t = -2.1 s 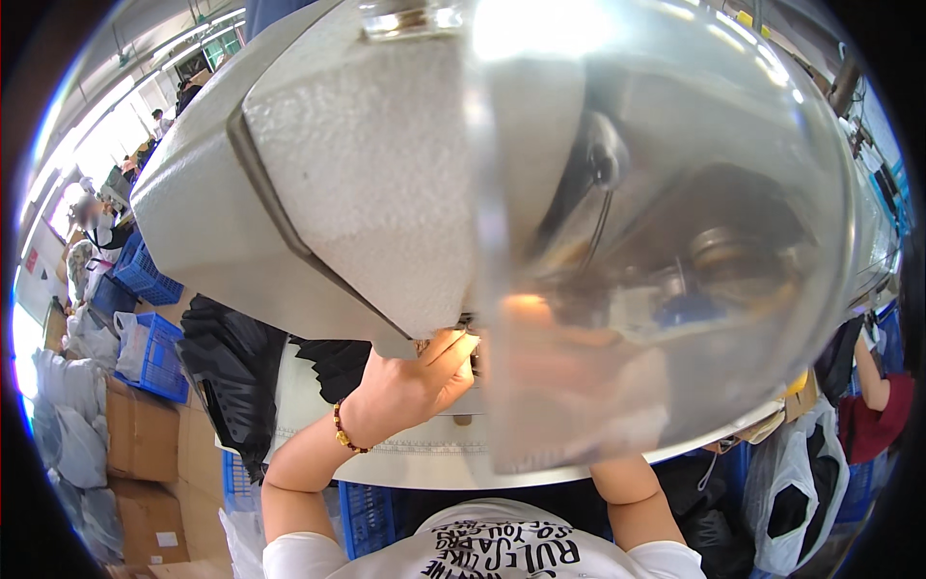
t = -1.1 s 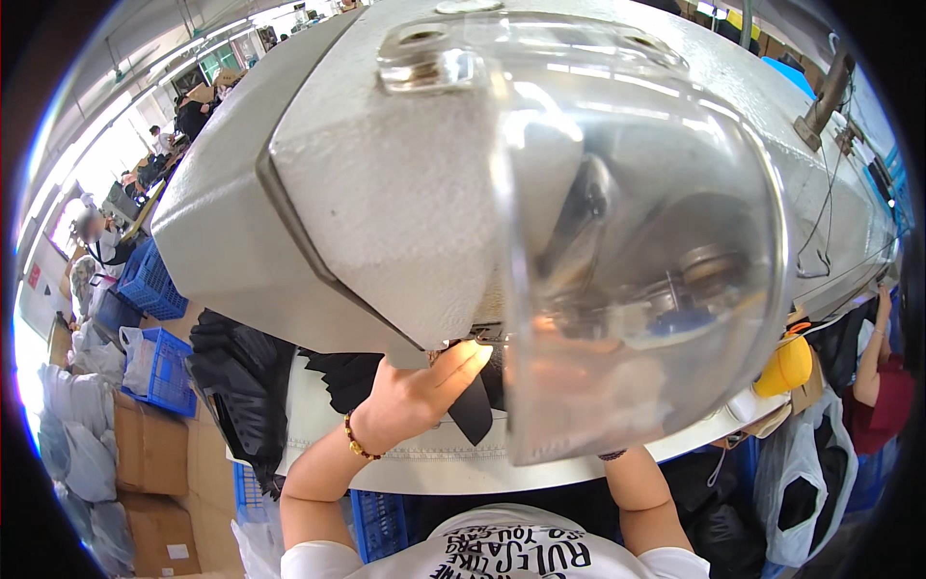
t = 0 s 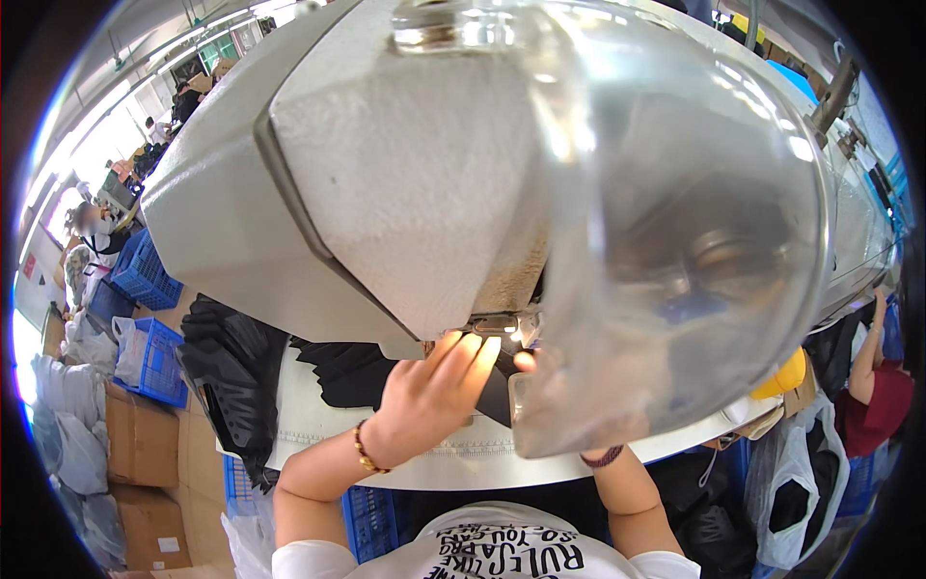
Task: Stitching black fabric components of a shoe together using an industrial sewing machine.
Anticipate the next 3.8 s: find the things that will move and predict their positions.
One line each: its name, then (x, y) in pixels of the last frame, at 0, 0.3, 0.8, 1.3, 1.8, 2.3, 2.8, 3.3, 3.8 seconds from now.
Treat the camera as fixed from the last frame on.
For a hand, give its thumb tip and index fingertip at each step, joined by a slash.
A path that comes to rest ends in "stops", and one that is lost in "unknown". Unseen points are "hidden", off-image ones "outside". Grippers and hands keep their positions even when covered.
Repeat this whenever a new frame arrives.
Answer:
black fabric shoe panel: (495, 391) (447, 366) hidden hidden hidden hidden (448, 352) (463, 339) (462, 340)
left hand: (455, 377)/(474, 354) (433, 358)/(447, 322) (495, 400)/(476, 369) (491, 401)/(478, 375) (471, 399)/(483, 384) (503, 396)/(516, 381) (492, 397)/(498, 363) (478, 384)/(486, 350) (490, 395)/(499, 358)
right hand: (512, 400)/(519, 372) (490, 409)/(475, 374) (538, 385)/(529, 365) (556, 352)/(547, 332) (540, 370)/(537, 347) (554, 319)/(554, 305) (547, 357)/(548, 344) (538, 376)/(530, 360) (515, 411)/(507, 387)

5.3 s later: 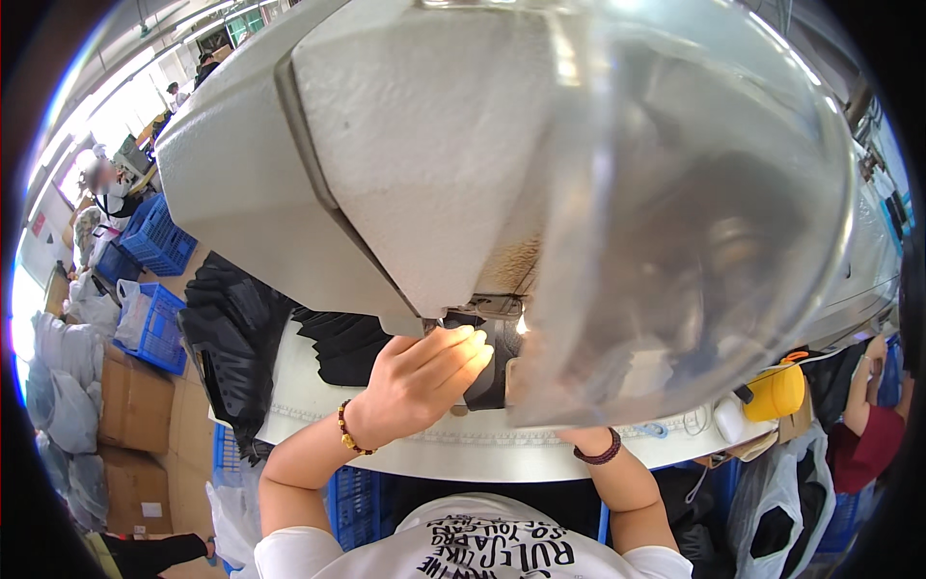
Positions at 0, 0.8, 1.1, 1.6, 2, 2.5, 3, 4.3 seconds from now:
black fabric shoe panel: (492, 365) (497, 375) (499, 382) (498, 381) (503, 388) (508, 386) (510, 381) hidden
left hand: (457, 373)/(478, 356) (447, 383)/(464, 373) (451, 385)/(463, 375) (449, 389)/(466, 378) (449, 375)/(469, 362) (445, 358)/(467, 344) (449, 337)/(462, 330) (463, 362)/(470, 353)
right hand: (522, 395)/(532, 350) (532, 392)/(532, 377) (532, 391)/(531, 379) (532, 392)/(533, 379) (537, 379)/(546, 349) (543, 361)/(543, 350) (545, 346)/(545, 334) (551, 381)/(549, 354)

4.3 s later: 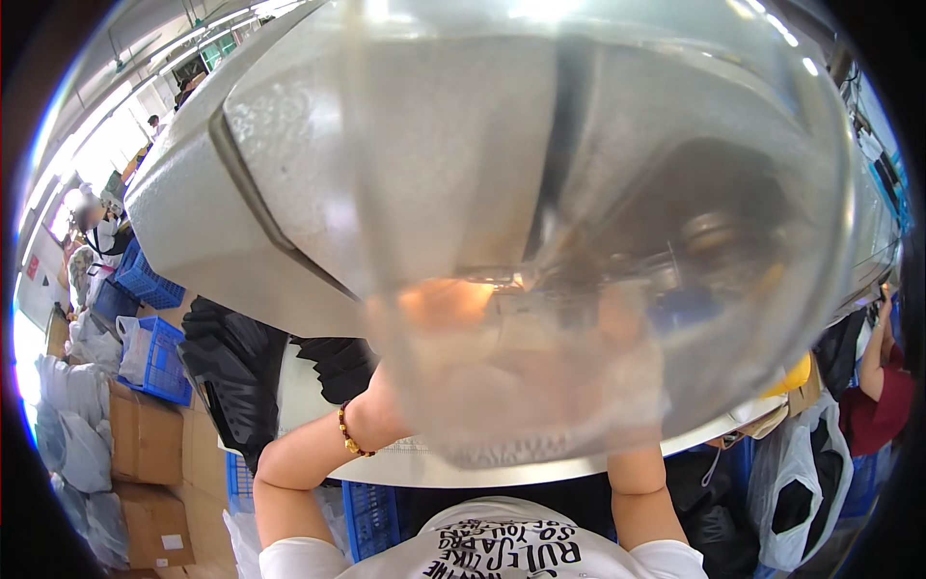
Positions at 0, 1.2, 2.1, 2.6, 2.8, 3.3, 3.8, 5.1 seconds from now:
black fabric shoe panel: hidden (624, 379) (423, 453) hidden hidden hidden hidden hidden
stack of black shoe uppers: (231, 369) (231, 369) (231, 369) (229, 353) (239, 336) (233, 323) (238, 352) (238, 352)
left hand: (461, 372)/(467, 363) (514, 419)/(571, 385) (394, 503)/(395, 421) (227, 467)/(238, 449) (217, 433)/(233, 423) (213, 381)/(202, 378) (405, 368)/(399, 354) (374, 367)/(366, 333)
right hand: (551, 383)/(546, 356) (669, 375)/(666, 353) (523, 429)/(482, 431) (283, 425)/(297, 426) (275, 400)/(290, 398) (374, 464)/(361, 448) (711, 468)/(717, 457) (729, 511)/(732, 500)

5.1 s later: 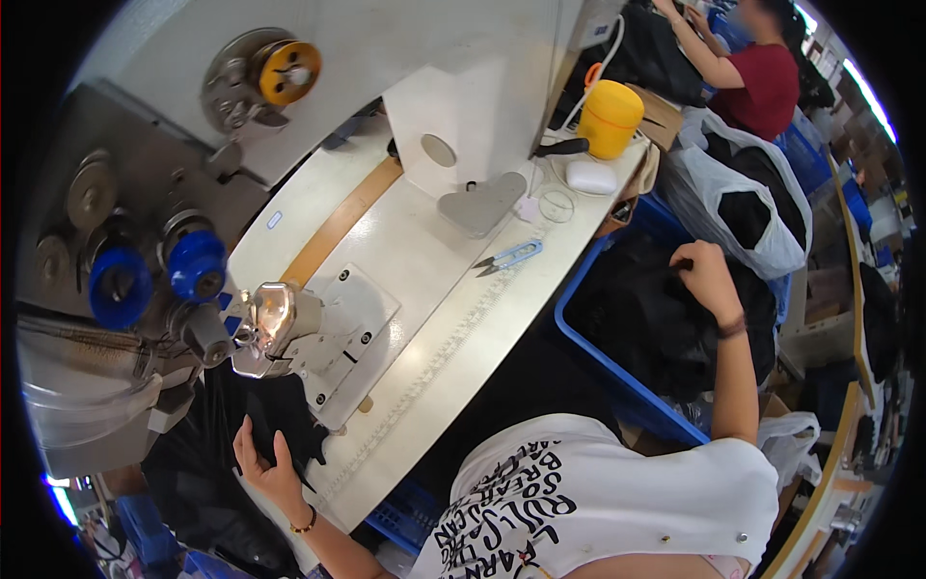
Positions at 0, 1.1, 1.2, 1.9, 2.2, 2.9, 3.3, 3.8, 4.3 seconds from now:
black fabric shoe panel: (272, 417) (322, 385) (321, 387) (322, 387) (319, 384) (302, 395) (312, 391) (315, 382) (341, 397)
left hand: (275, 436)/(246, 418) (302, 398)/(287, 371) (303, 400)/(286, 370) (290, 399)/(275, 364) (288, 401)/(276, 361) (263, 390)/(255, 367) (276, 403)/(274, 371) (282, 397)/(274, 368) (297, 386)/(287, 374)
right hand: (679, 274)/(672, 263) (353, 350)/(337, 345) (348, 350)/(334, 345) (368, 367)/(316, 358) (368, 360)/(305, 349) (340, 357)/(324, 354) (356, 362)/(360, 362) (357, 345)/(328, 341) (330, 317)/(305, 307)

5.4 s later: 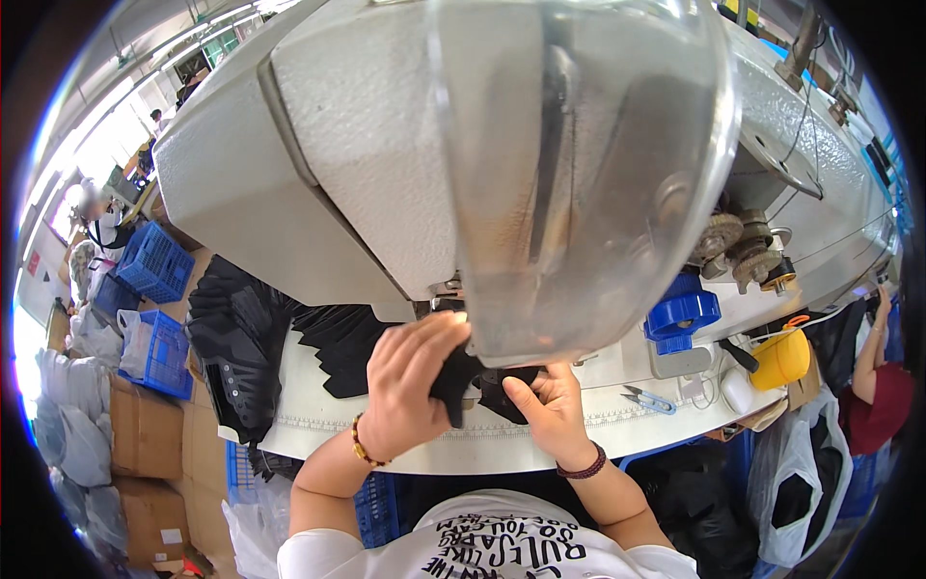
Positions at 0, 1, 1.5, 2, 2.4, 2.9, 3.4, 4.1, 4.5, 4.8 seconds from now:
black fabric shoe panel: (470, 376) (471, 370) (504, 392) (464, 337) (463, 329) (461, 328) (483, 345) (447, 322) (492, 335) (494, 340)
left hand: (461, 378)/(463, 338) (458, 387)/(476, 339) (475, 400)/(488, 377) (475, 395)/(488, 368) (476, 381)/(488, 352) (476, 369)/(493, 337) (468, 365)/(487, 331) (473, 381)/(480, 345) (460, 355)/(479, 323) (450, 344)/(471, 318)
right hand: (508, 384)/(516, 355) (517, 377)/(525, 351) (519, 388)/(523, 372) (518, 385)/(519, 361) (520, 371)/(521, 345) (527, 352)/(525, 315) (509, 361)/(507, 353) (503, 380)/(490, 371) (562, 347)/(552, 323) (541, 342)/(541, 319)

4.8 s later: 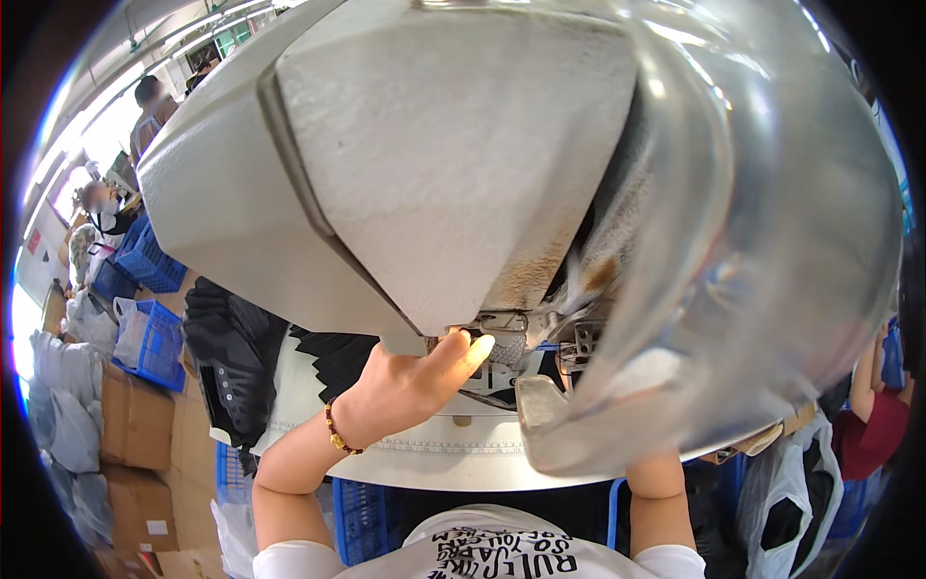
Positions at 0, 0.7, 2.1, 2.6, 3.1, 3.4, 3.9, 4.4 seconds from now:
left hand: (455, 364)/(479, 340) (461, 378)/(478, 359) (477, 367)/(477, 357) (473, 363)/(473, 364) (436, 321)/(425, 313) (456, 358)/(455, 348) (454, 359)/(457, 355) (458, 364)/(462, 362)
right hand: (548, 366)/(549, 344) (529, 382)/(517, 365) (502, 396)/(508, 372) (512, 384)/(509, 366) unknown

